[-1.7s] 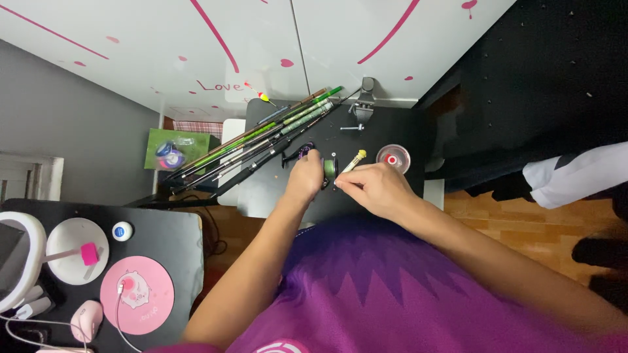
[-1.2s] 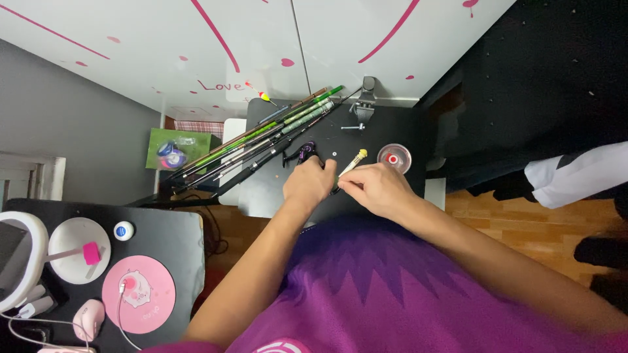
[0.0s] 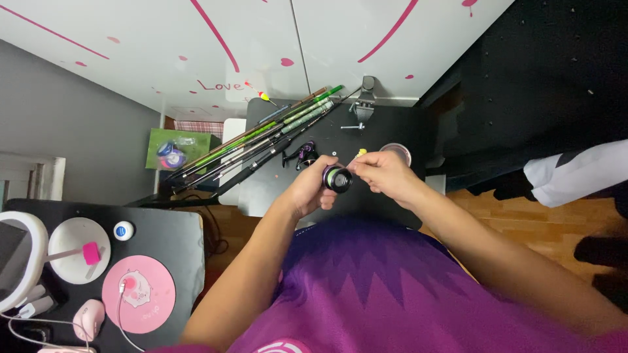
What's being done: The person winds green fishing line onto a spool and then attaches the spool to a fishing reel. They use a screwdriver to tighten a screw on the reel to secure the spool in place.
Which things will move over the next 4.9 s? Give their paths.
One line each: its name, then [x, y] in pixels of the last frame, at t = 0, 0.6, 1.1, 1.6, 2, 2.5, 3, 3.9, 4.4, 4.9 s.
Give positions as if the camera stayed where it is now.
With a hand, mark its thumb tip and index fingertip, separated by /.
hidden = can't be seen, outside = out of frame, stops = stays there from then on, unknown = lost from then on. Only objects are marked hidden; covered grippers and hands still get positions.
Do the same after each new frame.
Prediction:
black and purple spool with green line: [337, 178] [335, 164] [331, 156] [361, 150] [358, 147] [348, 129] [350, 129] [351, 117] [351, 119] [364, 119]
left hand: [334, 158]/[335, 181] [331, 161]/[341, 169] [311, 157]/[331, 163] [356, 148]/[354, 144] [355, 142]/[351, 141] [346, 125]/[356, 125] [357, 122]/[362, 131] [358, 117]/[362, 125] [359, 121]/[362, 130] [363, 122]/[371, 127]
right hand: [354, 167]/[349, 173] [350, 164]/[347, 163] [341, 168]/[335, 169] [368, 150]/[360, 155] [368, 143]/[363, 147] [359, 131]/[356, 121] [363, 135]/[365, 122] [354, 133]/[353, 114] [356, 137]/[354, 115] [364, 137]/[365, 122]

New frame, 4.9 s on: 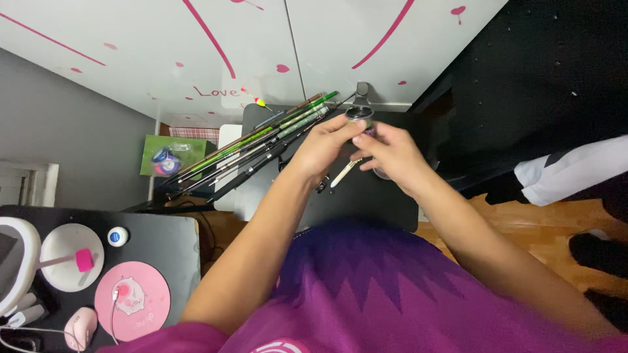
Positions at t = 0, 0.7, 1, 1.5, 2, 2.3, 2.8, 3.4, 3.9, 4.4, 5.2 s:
black and purple spool with green line: [360, 121] [456, 105] [444, 110] [352, 134] [362, 130] [366, 131] [372, 135] [398, 122] [381, 122] [383, 117] [376, 115]
left hand: [360, 124]/[367, 128] [231, 92]/[275, 77] [262, 96]/[283, 83] [356, 118]/[370, 132] [363, 115]/[371, 130] [368, 116]/[378, 131] [378, 123]/[376, 132] [267, 88]/[266, 83] [354, 115]/[349, 98] [379, 125]/[368, 106] [366, 114]/[363, 99]
right hand: [360, 138]/[362, 124] [442, 116]/[449, 107] [433, 121]/[436, 114] [351, 154]/[352, 130] [357, 150]/[366, 119] [366, 152]/[376, 121] [363, 150]/[378, 118] [387, 132]/[394, 113] [371, 136]/[374, 115] [370, 125]/[375, 109] [366, 126]/[372, 107]

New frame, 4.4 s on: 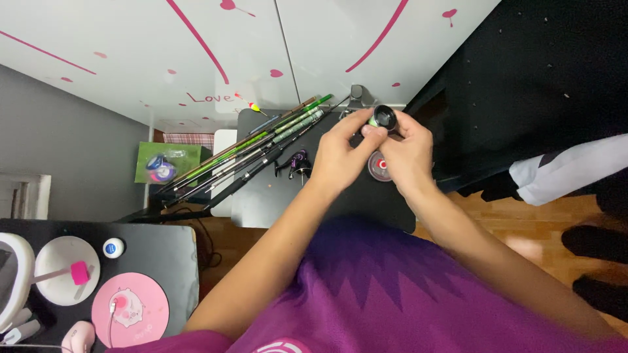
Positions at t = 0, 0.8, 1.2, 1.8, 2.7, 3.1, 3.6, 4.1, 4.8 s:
black and purple spool with green line: [381, 121] [374, 119] [347, 127] [332, 113] [351, 188] [342, 163] [317, 151] [324, 155] [333, 148]
left hand: [377, 129]/[365, 110] [363, 118]/[360, 103] [333, 106]/[358, 120] [341, 112]/[330, 100] [344, 166]/[348, 181] [354, 163]/[339, 168] [323, 153]/[314, 140] [334, 156]/[320, 144] [341, 145]/[329, 139]
right hand: [368, 129]/[373, 113] [364, 129]/[369, 111] [378, 127]/[379, 96] [347, 132]/[344, 123] [349, 197]/[360, 196] [349, 174]/[355, 158] [381, 186]/[380, 188] [398, 179]/[397, 182] [405, 182]/[404, 187]

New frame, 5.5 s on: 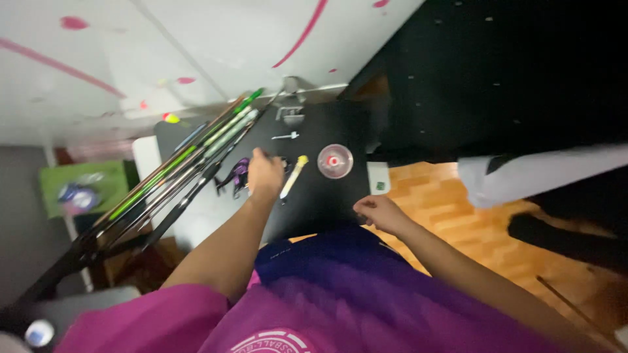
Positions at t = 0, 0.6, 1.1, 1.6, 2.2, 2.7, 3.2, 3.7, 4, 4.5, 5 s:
black and purple spinning reel body: [237, 176] [237, 176] [239, 180] [241, 184] [236, 191] [252, 209] [268, 206] [273, 201] [264, 196] [235, 203] [260, 188]
left hand: [276, 160]/[264, 156] [250, 225]/[221, 193] [251, 201]/[233, 178] [241, 198]/[232, 180] [223, 219]/[218, 199] [216, 249]/[230, 230] [207, 239]/[239, 239] [212, 230]/[221, 228] [215, 223]/[246, 219] [191, 226]/[243, 235] [196, 223]/[239, 213]
right hand: [356, 209]/[355, 211] [343, 225]/[345, 226] [348, 222]/[348, 223] [345, 222]/[346, 222] [323, 226]/[322, 225] [271, 236]/[265, 211] [258, 247]/[247, 228] [260, 241]/[251, 223] [255, 239]/[244, 219] [229, 296]/[217, 234] [238, 247]/[234, 188]

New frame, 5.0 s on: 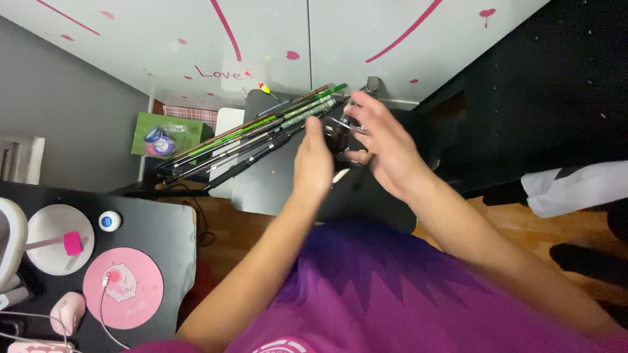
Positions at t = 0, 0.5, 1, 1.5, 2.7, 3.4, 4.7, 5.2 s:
black and purple spinning reel body: [338, 140] [344, 127] [292, 119] [292, 122] [334, 147] [324, 141] [266, 136] [273, 120]
left hand: [310, 122]/[330, 138] [315, 126]/[337, 131] [275, 118]/[293, 133] [275, 122]/[292, 134] [317, 133]/[322, 157] [305, 130]/[319, 149] [247, 129]/[262, 141] [254, 112]/[270, 124]
right hand: [357, 123]/[356, 93] [372, 113]/[364, 95] [414, 107]/[381, 117] [402, 114]/[380, 121] [394, 96]/[379, 80] [351, 138]/[355, 110] [360, 177]/[359, 155] [347, 174]/[344, 154]

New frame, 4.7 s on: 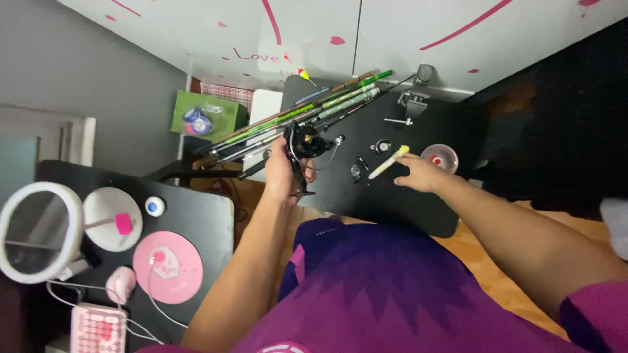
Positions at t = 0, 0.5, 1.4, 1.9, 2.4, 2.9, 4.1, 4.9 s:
black and purple spinning reel body: [305, 146] [313, 129] [322, 120] [317, 120] stops
left hand: [285, 137]/[301, 151] [294, 119]/[310, 133] [300, 106]/[315, 123] [296, 107]/[311, 123] stops
right hand: [397, 182]/[397, 158] [382, 179]/[380, 156] [378, 177]/[374, 156] [380, 173]/[374, 152] [373, 171]/[371, 147] [361, 149]/[365, 142] [378, 146]/[389, 134] [384, 141]/[391, 139]

